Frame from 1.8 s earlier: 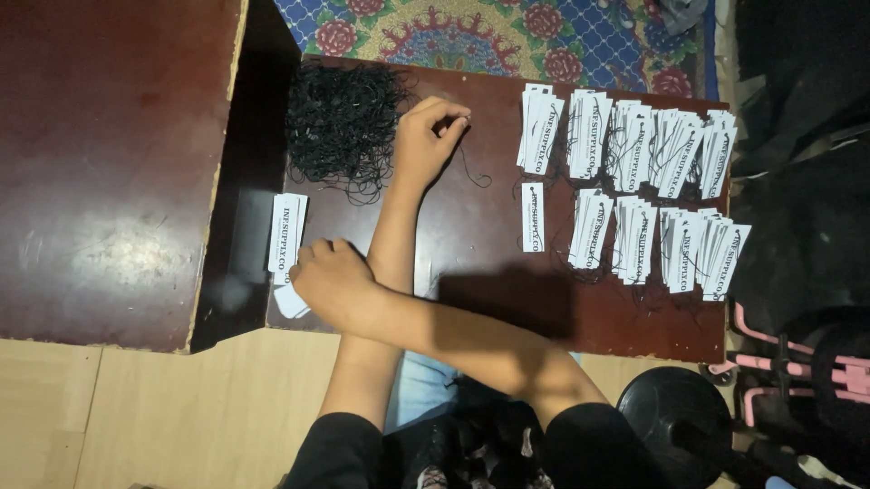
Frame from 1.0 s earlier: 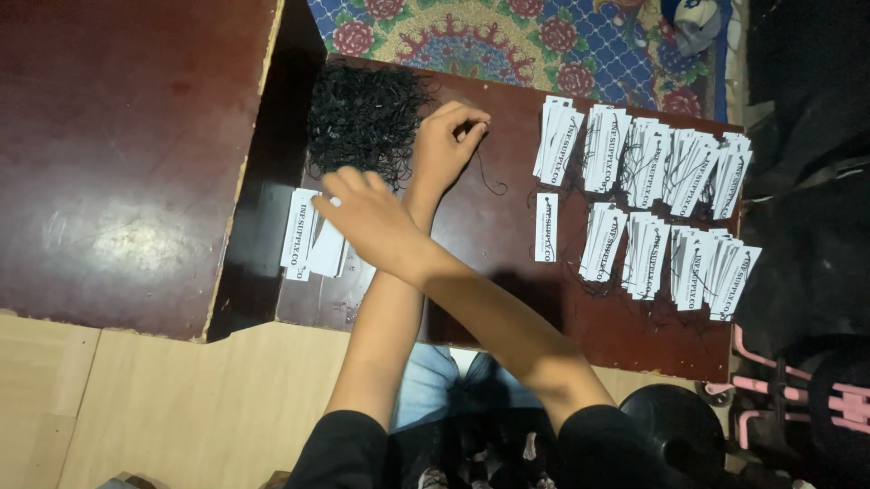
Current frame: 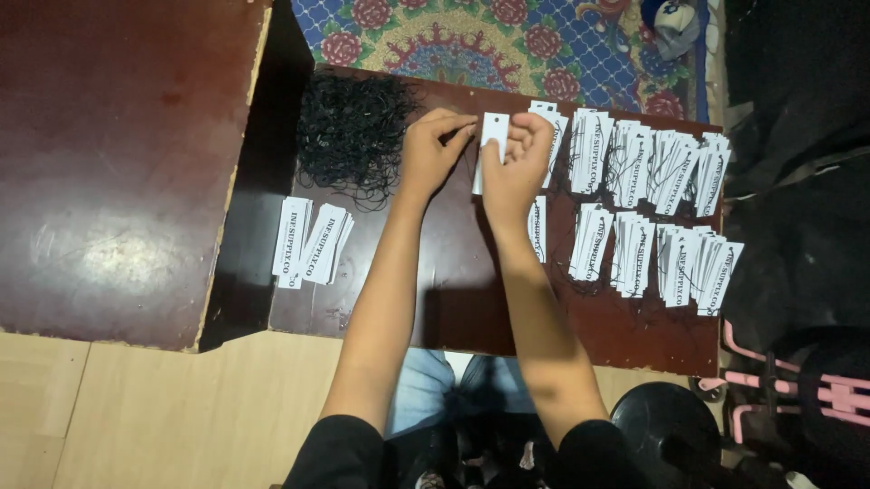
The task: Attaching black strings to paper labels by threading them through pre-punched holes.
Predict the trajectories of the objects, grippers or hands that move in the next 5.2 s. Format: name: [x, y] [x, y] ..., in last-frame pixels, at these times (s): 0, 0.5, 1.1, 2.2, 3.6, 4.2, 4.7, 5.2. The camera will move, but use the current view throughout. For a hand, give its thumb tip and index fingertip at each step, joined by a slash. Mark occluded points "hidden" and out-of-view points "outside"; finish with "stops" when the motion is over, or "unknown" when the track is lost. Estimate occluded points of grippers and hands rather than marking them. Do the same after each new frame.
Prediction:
white paper label: [491, 152] [502, 149] [487, 155] [493, 153] [469, 137] [533, 201] [535, 216] [537, 230]
thin black string: [476, 133] [475, 156] [470, 139] [479, 160] [468, 135] [534, 197] hidden hidden
left hand: [474, 128]/[480, 117] [480, 130]/[486, 124] [474, 133]/[478, 129] [483, 132]/[496, 127] [453, 110]/[457, 105] [449, 106]/[467, 111] [425, 99]/[446, 106] [383, 95]/[415, 124]
right hand: [495, 142]/[518, 117] [505, 140]/[501, 133] [474, 142]/[484, 136] [492, 136]/[494, 123] [463, 145]/[476, 146] [526, 211]/[538, 207] [504, 214]/[515, 207] [437, 181]/[440, 183]

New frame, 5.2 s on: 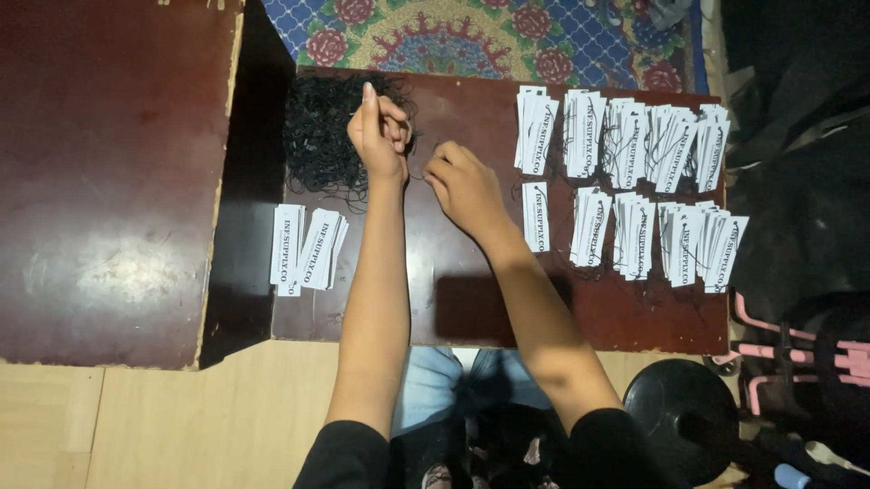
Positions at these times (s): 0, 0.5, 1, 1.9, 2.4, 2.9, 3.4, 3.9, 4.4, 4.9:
white paper label: [319, 249] [319, 249] [319, 249] [319, 249] [319, 249] [318, 253] [373, 174] [473, 162] [476, 154] [477, 146]
thin black string: [416, 158] [460, 145] [469, 124] [458, 137] [450, 138] [450, 139] [447, 138] [449, 132] [460, 127] [460, 128]
left hand: [367, 92]/[403, 119] [445, 104]/[453, 135] [459, 112]/[466, 113] [455, 122]/[461, 128] [440, 106]/[445, 113] [442, 107]/[446, 111] [441, 102]/[441, 106] [445, 105]/[448, 109] [459, 113]/[460, 129] [465, 122]/[469, 121]
right hand: [430, 175]/[433, 177] [491, 139]/[488, 131] [489, 135]/[480, 125] [466, 142]/[458, 138] [341, 221]/[340, 208] [313, 239]/[327, 210] [378, 162]/[380, 120] [475, 150]/[481, 117] [465, 136]/[474, 109] [465, 135]/[479, 109]

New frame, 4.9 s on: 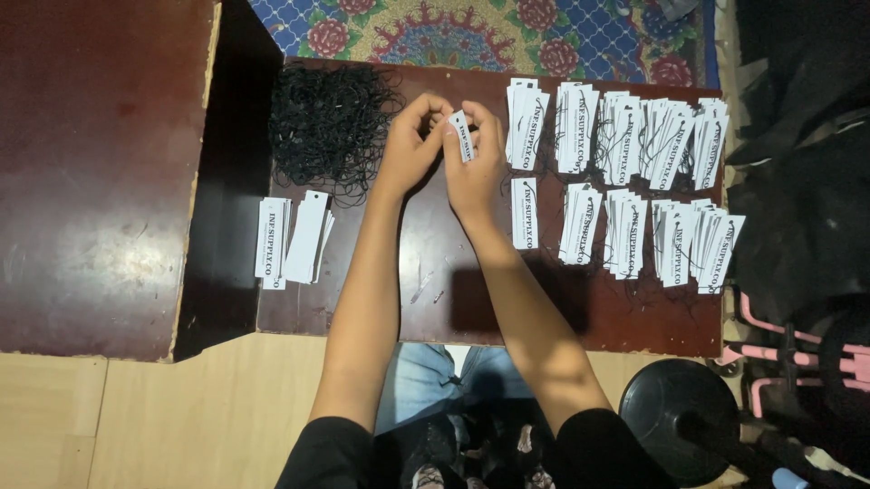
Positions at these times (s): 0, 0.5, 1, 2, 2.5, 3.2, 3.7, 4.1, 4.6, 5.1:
white paper label: [462, 141] [467, 141] [466, 141] [467, 138] [446, 116] [428, 117] [492, 142] [529, 206] stops
thin black string: [446, 122] [452, 118] [453, 118] [455, 120] [427, 124] [425, 120] [492, 142] [526, 203] [515, 198] [515, 198]
thin black string: hidden hidden hidden hidden hidden hidden hidden hidden [400, 138] [424, 121]
left hand: [451, 116]/[454, 115] [454, 122]/[462, 116] [453, 122]/[460, 116] [449, 112]/[455, 109] [418, 94]/[423, 95] [399, 91]/[408, 97] [376, 84]/[402, 96] [355, 84]/[384, 94] [335, 88]/[371, 102] [405, 93]/[411, 151]
right hand: [451, 129]/[465, 103] [455, 125]/[462, 110] [457, 125]/[460, 110] [465, 125]/[462, 126] [440, 154]/[437, 154] [432, 142]/[442, 139] [488, 177]/[498, 173] [522, 231]/[533, 231] [409, 162]/[403, 145] [447, 120]/[441, 120]

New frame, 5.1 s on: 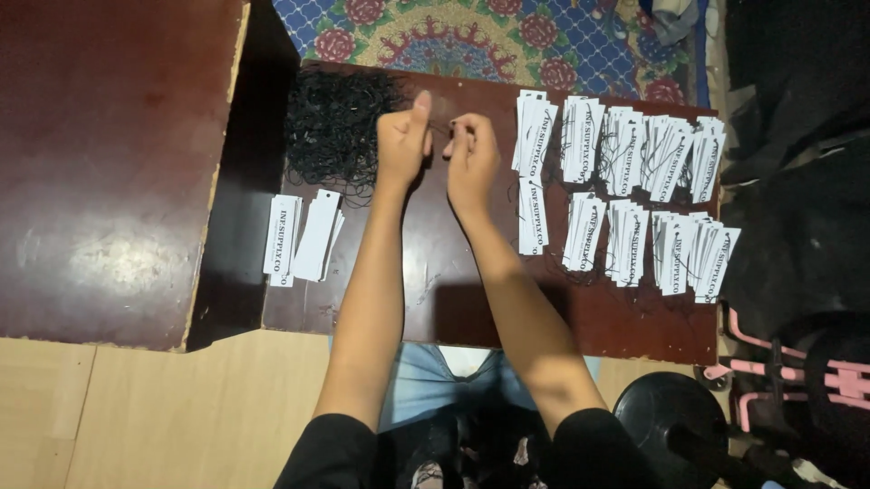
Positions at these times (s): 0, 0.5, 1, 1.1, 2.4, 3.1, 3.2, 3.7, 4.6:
white paper label: [317, 234] [317, 234] [317, 234] [317, 234] [317, 234] [314, 240] [313, 242] [380, 171] [459, 145]
thin black string: [440, 126] [449, 123] [461, 132] [460, 131] [419, 143] [440, 163] [440, 163] [442, 140] [447, 160]
left hand: [425, 98]/[426, 154] [446, 103]/[451, 98] [460, 116]/[461, 156] [473, 120]/[464, 159] [417, 97]/[423, 97] [434, 103]/[441, 106] [436, 104]/[443, 107] [436, 102]/[439, 104] [453, 122]/[456, 134]
right hand: [462, 126]/[456, 126] [455, 137]/[452, 134] [479, 130]/[471, 127] [467, 135]/[461, 133] [414, 177]/[424, 200] [310, 229]/[335, 198] [316, 233]/[337, 199] [378, 165]/[371, 149] [464, 141]/[463, 111]

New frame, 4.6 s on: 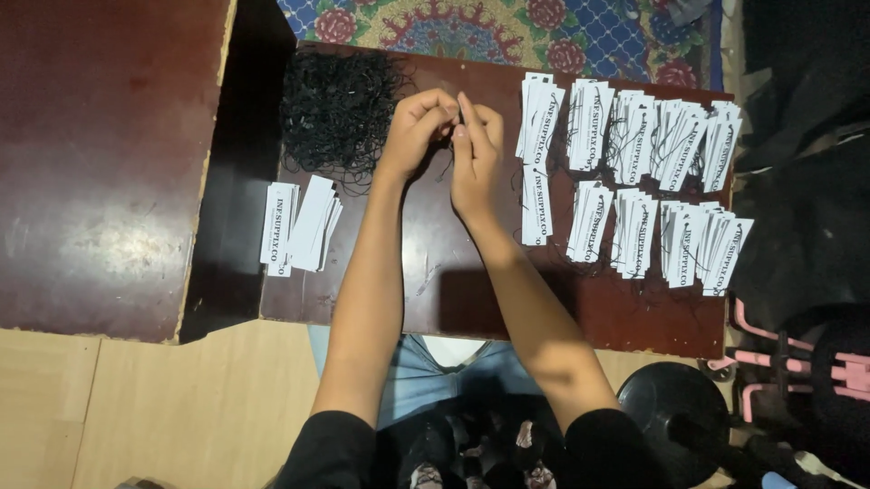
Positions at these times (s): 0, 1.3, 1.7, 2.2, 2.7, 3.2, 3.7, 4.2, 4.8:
white paper label: [461, 130] [469, 126] [472, 129] [472, 139] [448, 104] [443, 124] [444, 114] [463, 111] [545, 200]
thin black string: [449, 147] [454, 150] [455, 152] [478, 115] [441, 122] [449, 113] [441, 111] [462, 101] [543, 200]
left hand: [455, 107]/[459, 119] [464, 111]/[469, 121] [468, 115]/[472, 126] [468, 98]/[468, 109] [432, 76]/[433, 88] [437, 79]/[437, 83] [424, 75]/[420, 85] [400, 70]/[425, 82] [409, 64]/[431, 81]
right hand: [466, 127]/[465, 95] [477, 123]/[472, 118] [479, 122]/[474, 126] [487, 120]/[481, 123] [455, 142]/[450, 141] [459, 132]/[460, 131] [440, 139]/[453, 140] [461, 139]/[469, 136] [540, 222]/[550, 221]

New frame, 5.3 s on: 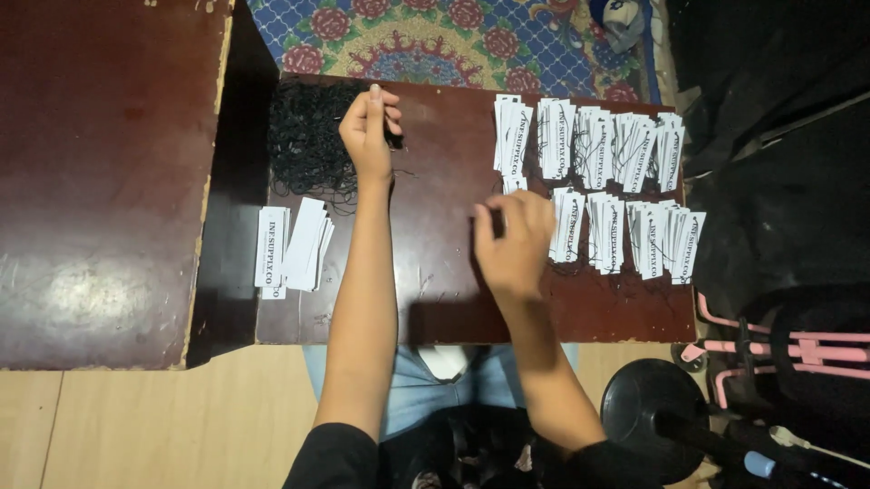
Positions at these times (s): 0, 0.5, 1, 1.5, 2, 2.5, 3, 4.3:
thin black string: hidden [404, 142] [426, 131] [412, 140] [398, 141] [433, 128] [418, 130] [423, 149]
left hand: [374, 88]/[397, 101] [384, 92]/[401, 127] [422, 109]/[420, 145] [409, 105]/[413, 101] [387, 100]/[393, 102] [428, 120]/[434, 126] [414, 109]/[418, 115] [407, 108]/[411, 107]
right hand: [480, 205]/[490, 208] [409, 154]/[411, 149] [431, 133]/[433, 134] [408, 162]/[414, 172] [403, 181]/[407, 186] [427, 139]/[422, 140] [421, 160]/[425, 172] [297, 247]/[310, 203]

